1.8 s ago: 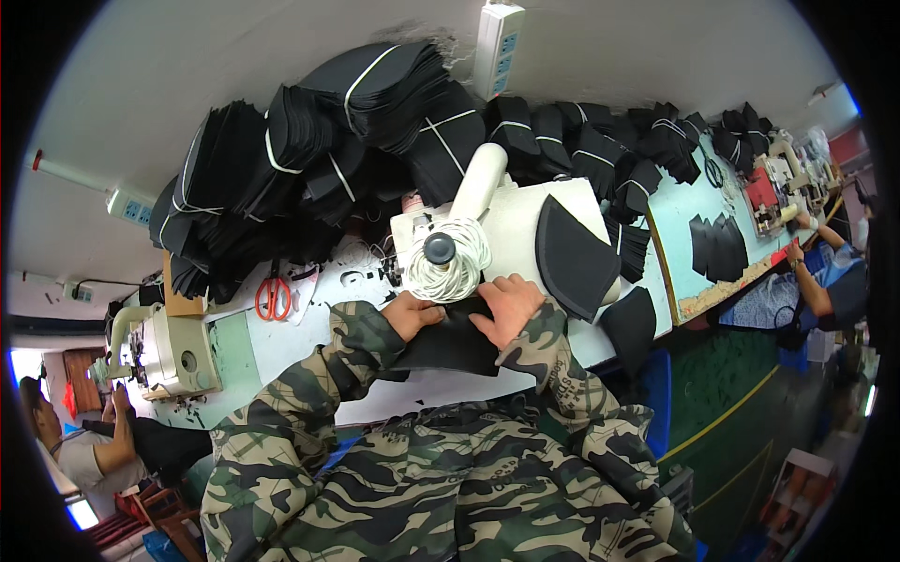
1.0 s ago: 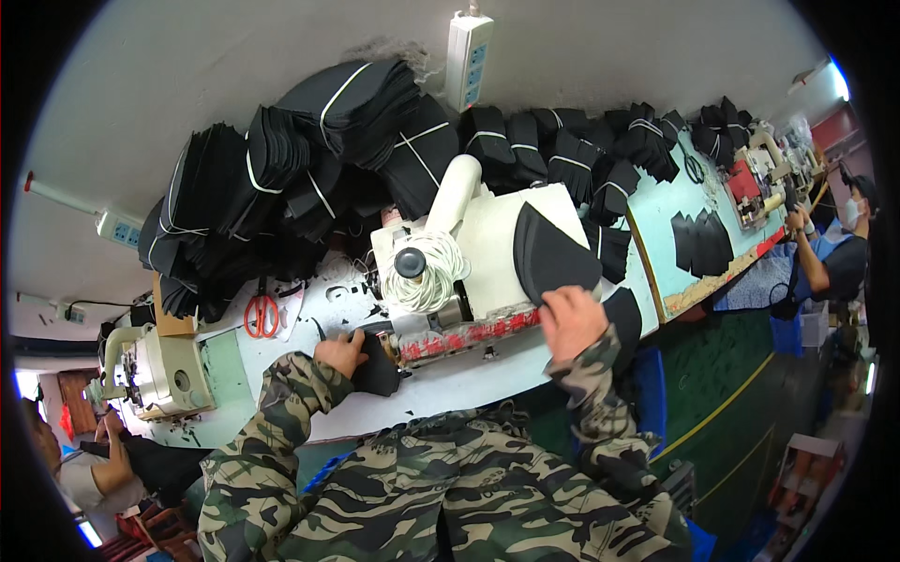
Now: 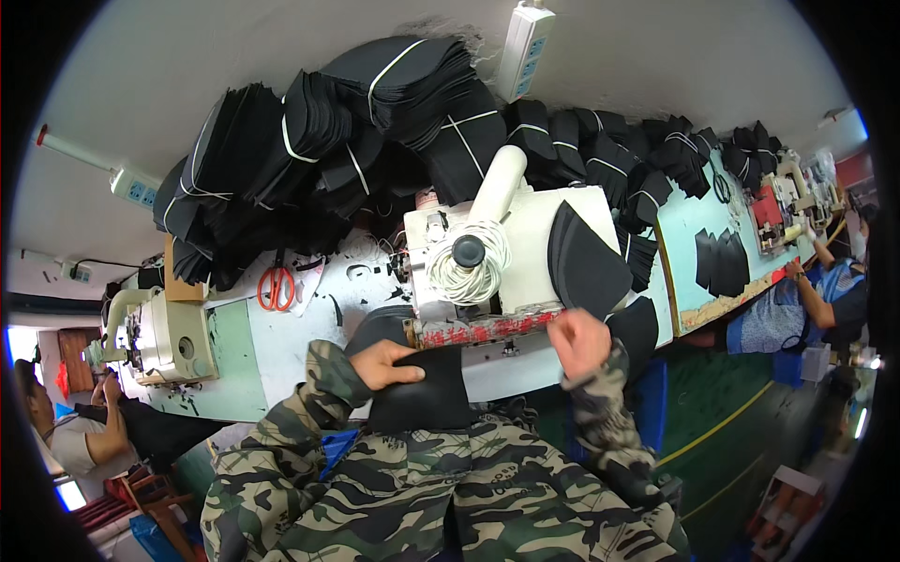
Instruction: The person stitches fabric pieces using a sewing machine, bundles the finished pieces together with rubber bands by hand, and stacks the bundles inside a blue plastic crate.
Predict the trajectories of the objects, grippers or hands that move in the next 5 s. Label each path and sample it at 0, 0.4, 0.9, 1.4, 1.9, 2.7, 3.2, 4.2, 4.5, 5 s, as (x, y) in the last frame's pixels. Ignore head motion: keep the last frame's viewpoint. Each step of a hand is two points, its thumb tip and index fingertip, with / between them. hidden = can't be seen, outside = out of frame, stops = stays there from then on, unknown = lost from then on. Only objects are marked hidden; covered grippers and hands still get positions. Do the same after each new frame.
black fan-shaped fabric piece: (420, 391) (422, 362) (450, 347) (507, 336) (586, 267) (586, 267) (586, 267) hidden hidden hidden
black fan-shaped fabric piece: hidden hidden hidden (386, 356) (385, 351) (428, 352) (479, 343) (588, 266) stops
black fan-shaped fabric piece: hidden hidden hidden hidden hidden hidden (390, 360) (430, 370) (421, 361) (463, 343)
left hand: (424, 374)/(432, 371) (418, 333)/(423, 336) (448, 314)/(456, 307) (408, 279)/(415, 286) (369, 344)/(364, 331) (422, 322)/(428, 325) (439, 310)/(443, 313) (425, 342)/(429, 347) (423, 326)/(420, 335) (446, 311)/(453, 298)
right hand: (539, 339)/(543, 338) (509, 323)/(512, 315) (485, 324)/(490, 297) (548, 338)/(553, 327) (466, 299)/(491, 249) (494, 321)/(498, 299) (507, 345)/(511, 332) (452, 357)/(462, 357) (479, 328)/(486, 322) (492, 329)/(498, 314)

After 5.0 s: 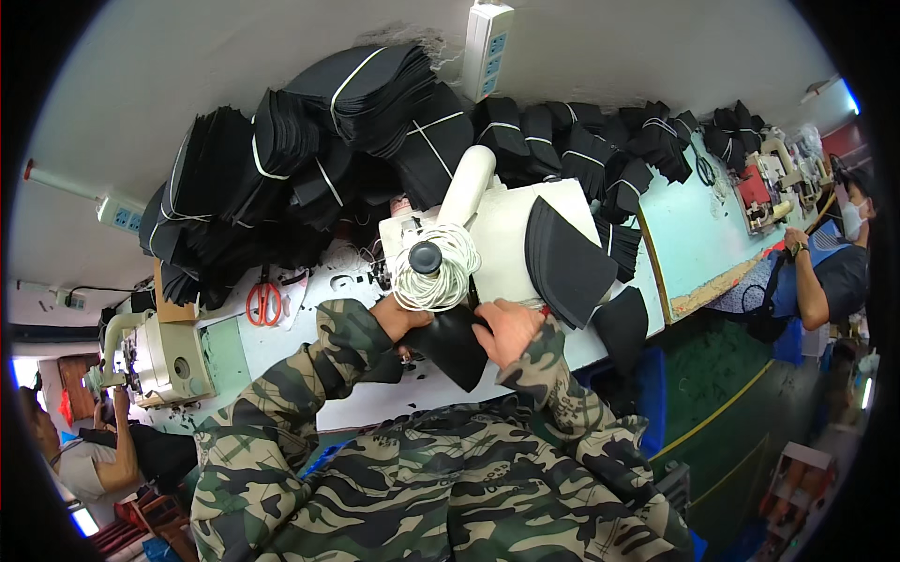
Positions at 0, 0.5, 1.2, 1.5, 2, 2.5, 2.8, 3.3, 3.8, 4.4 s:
black fan-shaped fabric piece: (450, 346) (591, 256) (580, 265) (580, 265) (580, 265) (580, 265) hidden hidden hidden hidden
black fan-shaped fabric piece: hidden (373, 355) (385, 385) (406, 358) (450, 344) (551, 289) (583, 267) stops
black fan-shaped fabric piece: hidden hidden hidden hidden hidden (372, 354) (377, 351) (412, 378) (408, 369) (466, 346)
left hand: (433, 314)/(440, 300) (371, 320)/(362, 312) (383, 362)/(386, 360) (401, 331)/(406, 333) (432, 311)/(439, 303) (371, 313)/(365, 307) (367, 345)/(362, 329) (414, 345)/(415, 353) (413, 327)/(414, 334) (429, 315)/(432, 312)
right hand: (480, 331)/(485, 314) (590, 309)/(593, 288) (427, 268)/(429, 228) (495, 318)/(498, 304) (477, 327)/(484, 310) (600, 312)/(602, 296) (534, 335)/(541, 316) (445, 356)/(453, 352) (481, 327)/(486, 314) (499, 351)/(504, 336)

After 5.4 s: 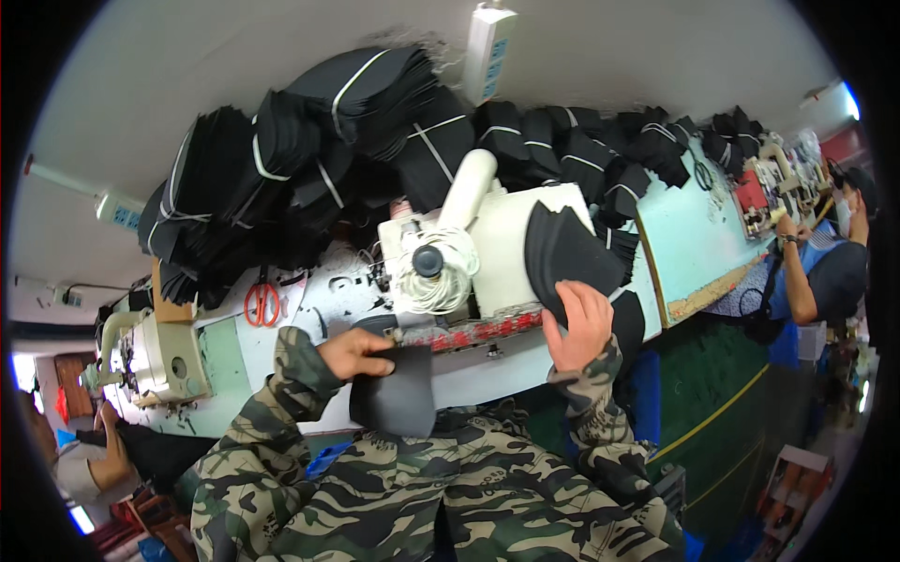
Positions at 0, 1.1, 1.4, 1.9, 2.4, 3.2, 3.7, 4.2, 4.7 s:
black fan-shaped fabric piece: (395, 391) (487, 345) (586, 262) (583, 266) (583, 266) (583, 266) (583, 266) hidden hidden
black fan-shaped fabric piece: hidden (377, 360) (377, 360) (381, 358) (413, 378) (417, 370) (447, 347) (585, 265) (582, 268)
black fan-shaped fabric piece: hidden hidden hidden hidden hidden hidden hidden (370, 355) (411, 393)
left hand: (390, 369)/(399, 367) (394, 290)/(401, 293) (365, 349)/(360, 325) (364, 349)/(356, 334) (410, 350)/(416, 353) (417, 334)/(423, 332) (428, 322)/(435, 303) (367, 333)/(358, 318) (399, 367)/(395, 376)
right hand: (544, 316)/(555, 290) (526, 351)/(527, 336) (582, 312)/(584, 291) (401, 277)/(405, 232) (498, 288)/(500, 268) (471, 321)/(474, 298) (470, 329)/(475, 312) (595, 309)/(596, 290) (455, 370)/(459, 351)

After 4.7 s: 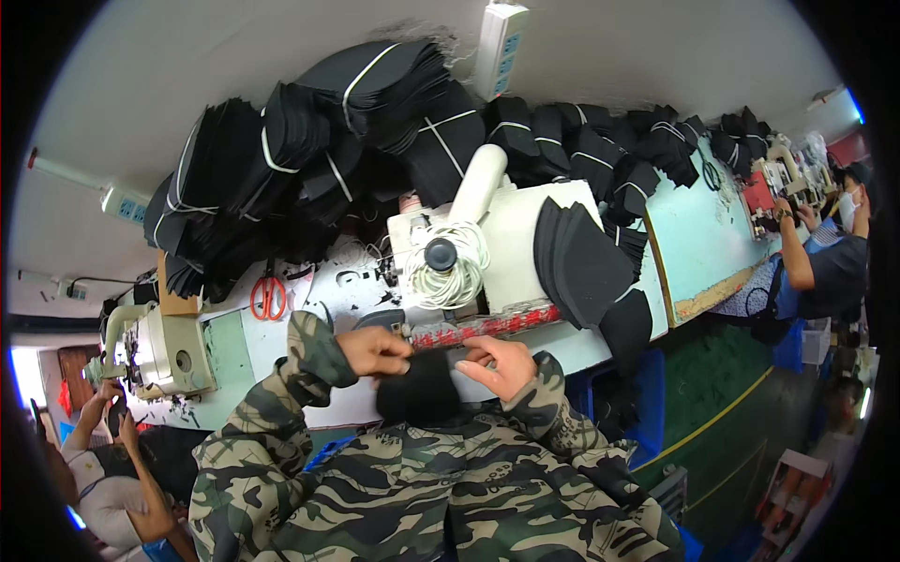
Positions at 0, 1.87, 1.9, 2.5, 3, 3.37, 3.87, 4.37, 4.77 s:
black fan-shaped fabric piece: (418, 388) (591, 265) (591, 265) (591, 265) (591, 265) (591, 265) (591, 265) hidden hidden
black fan-shaped fabric piece: hidden (381, 351) (382, 351) (386, 394) (404, 366) (453, 351) (473, 343) (595, 263) (595, 263)
left hand: (407, 362)/(402, 371) (374, 341)/(368, 324) (374, 341)/(369, 324) (388, 366)/(384, 361) (411, 324)/(406, 334) (437, 312)/(442, 295) (414, 296)/(403, 305) (355, 301)/(347, 288) (366, 341)/(365, 325)
right hand: (463, 366)/(467, 347) (484, 361)/(488, 343) (476, 366)/(479, 349) (451, 382)/(455, 362) (472, 332)/(476, 326) (475, 319)/(480, 305) (476, 322)/(486, 310) (569, 312)/(573, 295) (478, 311)/(513, 261)

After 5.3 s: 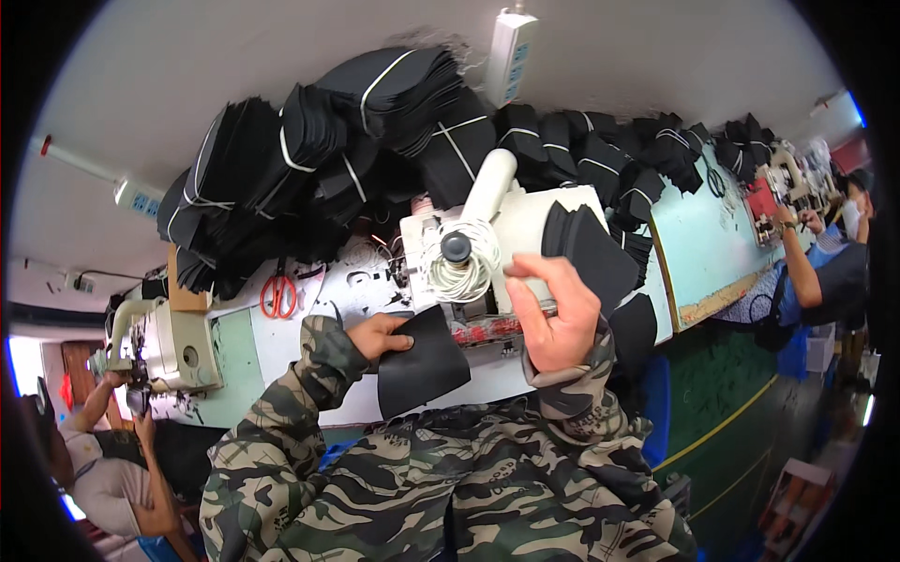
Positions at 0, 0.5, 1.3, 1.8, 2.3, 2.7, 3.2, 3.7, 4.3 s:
black fan-shaped fabric piece: (420, 365) (438, 353) (593, 268) (606, 269) (606, 269) (606, 269) (606, 269) hidden hidden
black fan-shaped fabric piece: hidden hidden (390, 356) (389, 352) (424, 374) (442, 354) (487, 342) (605, 267) (605, 267)
black fan-shaped fabric piece: hidden hidden hidden hidden hidden hidden (390, 362) (392, 360) (421, 370)
left hand: (415, 340)/(426, 338) (438, 320)/(448, 309) (378, 347)/(372, 323) (376, 343)/(371, 330) (424, 345)/(423, 353) (441, 314)/(449, 310) (436, 306)/(439, 307) (383, 357)/(382, 335) (420, 334)/(424, 342)
right hand: (510, 285)/(521, 263) (489, 324)/(493, 301) (619, 300)/(623, 285) (483, 365)/(485, 347) (458, 357)/(461, 350) (485, 324)/(491, 299) (514, 355)/(517, 340) (551, 331)/(561, 310) (460, 353)/(463, 344)

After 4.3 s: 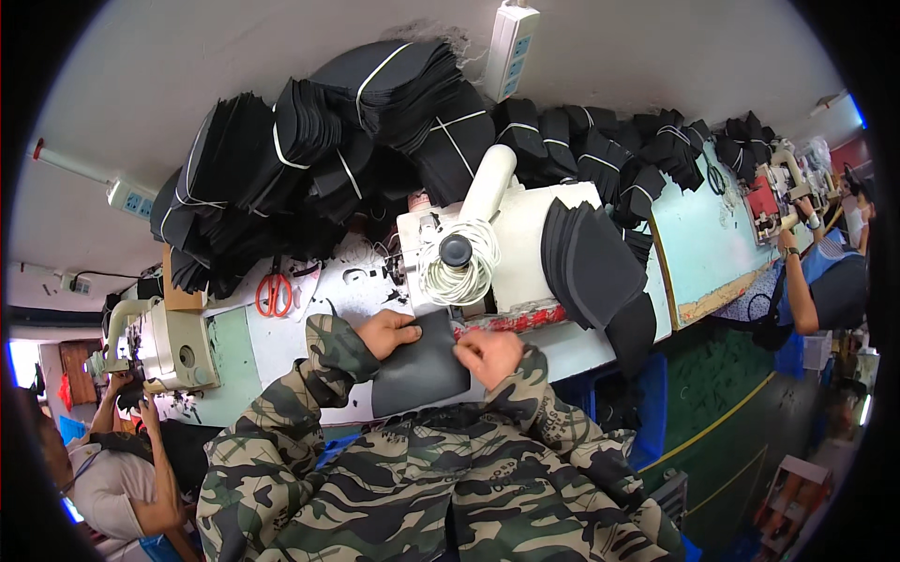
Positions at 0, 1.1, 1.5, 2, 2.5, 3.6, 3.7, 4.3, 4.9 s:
black fan-shaped fabric piece: (420, 368) (488, 335) (613, 264) (605, 269) (605, 269) (605, 269) (605, 269) hidden hidden
black fan-shaped fabric piece: hidden (395, 363) (395, 363) (389, 358) (380, 382) (462, 341) (463, 344) (613, 263) (607, 268)
black fan-shaped fabric piece: hidden hidden hidden hidden hidden hidden hidden (386, 351) (428, 373)
left hand: (420, 332)/(424, 339) (434, 302)/(437, 306) (389, 350)/(384, 327) (377, 336)/(375, 332) (376, 346)/(381, 343) (446, 312)/(455, 294) (440, 312)/(448, 299) (379, 342)/(373, 318) (430, 349)/(430, 352)
right hand: (460, 351)/(463, 342) (525, 353)/(529, 337) (620, 315)/(620, 297) (470, 384)/(471, 367) (463, 382)/(466, 365) (486, 320)/(490, 304) (492, 330)/(495, 317) (623, 309)/(626, 293) (460, 357)/(464, 354)

